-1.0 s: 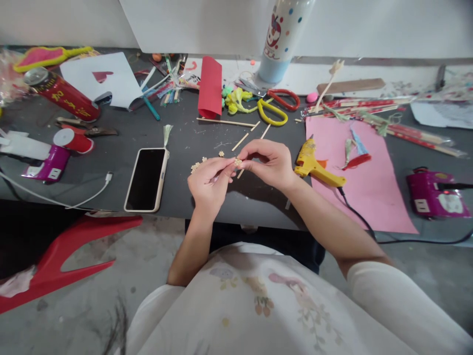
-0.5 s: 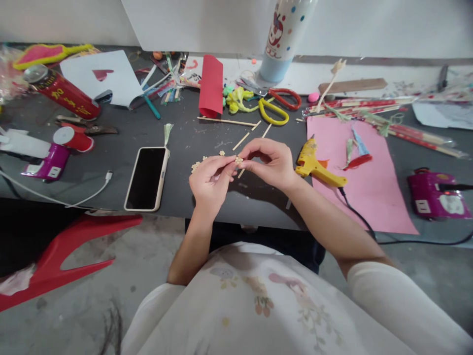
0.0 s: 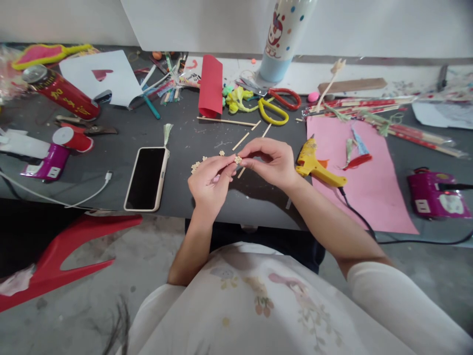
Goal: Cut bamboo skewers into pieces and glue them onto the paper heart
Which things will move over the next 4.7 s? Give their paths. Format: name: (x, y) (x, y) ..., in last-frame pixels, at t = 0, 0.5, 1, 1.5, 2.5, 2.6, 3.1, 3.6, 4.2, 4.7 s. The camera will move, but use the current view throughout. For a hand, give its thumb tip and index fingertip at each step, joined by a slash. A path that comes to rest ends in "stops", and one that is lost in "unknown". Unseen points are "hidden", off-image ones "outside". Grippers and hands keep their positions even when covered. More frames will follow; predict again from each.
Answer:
small flower-shaped cluster of bamboo pieces: (238, 160) (238, 161) (237, 157) (233, 166) (231, 169) (233, 170) (238, 167) (254, 140) (274, 119) (232, 172)
left hand: (235, 166)/(238, 159) (235, 167)/(239, 161) (222, 163)/(224, 158) (203, 160)/(205, 156) (221, 172)/(222, 169) (224, 174)/(225, 171) (239, 173)/(241, 166) (262, 188)/(267, 190) (274, 214)/(283, 205) (269, 230)/(265, 216)
right hand: (240, 163)/(239, 159) (241, 164)/(240, 162) (238, 162)/(237, 157) (236, 167)/(231, 164) (233, 173)/(228, 167) (235, 175)/(231, 168) (242, 173)/(236, 165) (254, 144)/(251, 139) (274, 121)/(274, 120) (236, 174)/(232, 170)

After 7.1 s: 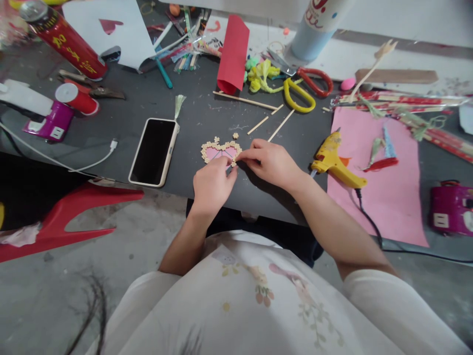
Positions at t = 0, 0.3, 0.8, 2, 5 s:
left hand: (233, 168)/(230, 165) (232, 167)/(228, 165) (231, 167)/(231, 165) (215, 183)/(223, 172) (167, 198)/(190, 246)
right hand: (248, 159)/(237, 160) (247, 159)/(237, 160) (247, 160)/(236, 159) (247, 166)/(234, 167) (257, 153)/(245, 151)

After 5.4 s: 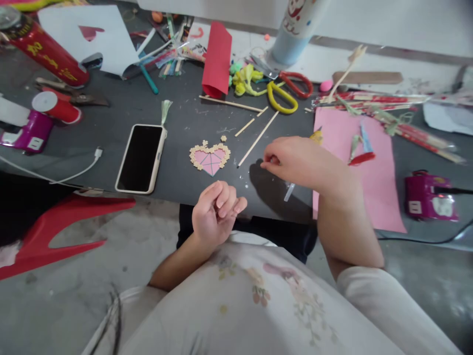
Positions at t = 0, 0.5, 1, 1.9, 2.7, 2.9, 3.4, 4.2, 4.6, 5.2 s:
yellow hot glue gun: (317, 137) (317, 137) (326, 158) (287, 137) (245, 140) (248, 136) (257, 128) stops
left hand: (222, 183)/(216, 210) (250, 186)/(242, 208) (269, 198)/(262, 221) (234, 200)/(230, 216) (225, 195)/(220, 208) (221, 191)/(217, 204) (219, 179)/(217, 178) (218, 179)/(217, 181) (221, 180)/(220, 181) (222, 182)/(222, 181)
right hand: (266, 164)/(269, 165) (336, 183)/(345, 185) (317, 170)/(331, 153) (290, 149)/(283, 151) (249, 150)/(256, 162) (254, 150)/(261, 160) (259, 150)/(259, 153) (258, 153)/(254, 153) (257, 154)/(254, 154) (257, 153)/(258, 157)

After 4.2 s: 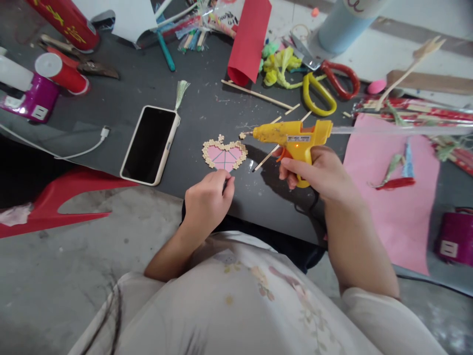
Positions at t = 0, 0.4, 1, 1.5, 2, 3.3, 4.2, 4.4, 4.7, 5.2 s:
yellow hot glue gun: (294, 137) (294, 138) (293, 140) (293, 143) (293, 144) (292, 151) (286, 167) (279, 185) (263, 199) (255, 199)
small flower-shaped cluster of bamboo pieces: (236, 166) (236, 166) (236, 166) (236, 166) (236, 165) (234, 167) (229, 172) stops
left hand: (230, 181)/(228, 182) (232, 183)/(231, 182) (233, 185)/(233, 182) (236, 174)/(230, 167) (236, 171)/(231, 167) (234, 171)/(230, 167) (229, 177)/(226, 172) stops
right hand: (281, 161)/(277, 159) (280, 162)/(277, 161) (281, 162)/(280, 164) (281, 164)/(281, 166) (283, 165)/(283, 170) (283, 169)/(284, 178) (278, 188)/(288, 194) (272, 197)/(285, 204) (264, 209)/(271, 204) (260, 206)/(269, 203)

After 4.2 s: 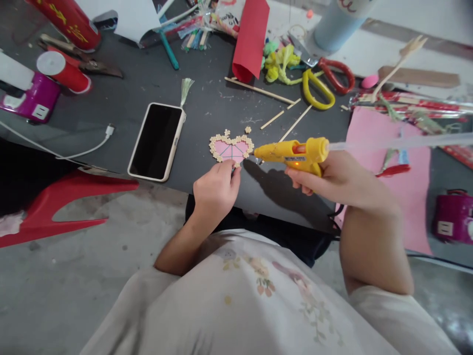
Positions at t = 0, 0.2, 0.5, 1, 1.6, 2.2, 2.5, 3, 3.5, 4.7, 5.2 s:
yellow hot glue gun: (297, 153) (291, 171) (275, 188) (265, 191) (263, 190) (263, 191) (264, 192) (272, 195) stops
small flower-shaped cluster of bamboo pieces: (237, 165) (236, 167) (234, 167) (234, 167) (234, 166) (234, 167) (234, 167) (240, 160) (242, 159) stops
left hand: (237, 170)/(233, 165) (236, 171)/(233, 167) (234, 172)/(232, 169) (234, 171)/(232, 168) (234, 171)/(231, 167) (233, 171)/(231, 167) (234, 172)/(232, 167) (241, 165)/(239, 162) (242, 163)/(239, 162) (239, 164)/(239, 158) (242, 157)/(249, 155)
right hand: (289, 175)/(297, 181) (282, 185)/(295, 192) (274, 198)/(280, 194) (269, 197)/(277, 194) (269, 195)/(277, 195) (270, 195)/(278, 194) (269, 196)/(278, 194) (275, 198)/(279, 193) stops

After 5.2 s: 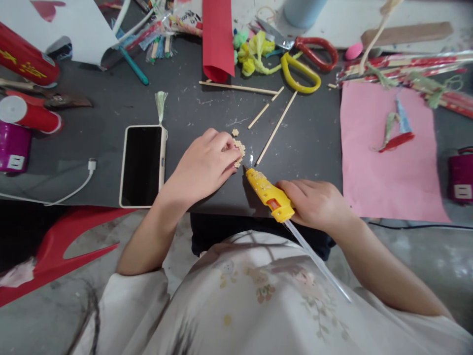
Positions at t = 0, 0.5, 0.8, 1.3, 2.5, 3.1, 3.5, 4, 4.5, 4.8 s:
yellow hot glue gun: (271, 196) (271, 197) (271, 198) (272, 198) (280, 198) (281, 197) (282, 197) (282, 197) (300, 184) (308, 176)
left hand: (235, 165)/(242, 160) (237, 163)/(242, 160) (237, 163)/(241, 160) (236, 162)/(238, 161) (234, 166)/(242, 156) (235, 164)/(243, 160) (236, 164)/(242, 161) (236, 163)/(241, 161) (204, 161)/(210, 154) (185, 166)/(194, 158)
right hand: (275, 201)/(281, 192) (276, 201)/(279, 191) (277, 202)/(280, 192) (277, 203)/(280, 192) (288, 203)/(289, 191) (291, 202)/(291, 191) (293, 202)/(291, 191) (293, 202)/(293, 192) (316, 193)/(312, 182) (319, 190)/(322, 174)

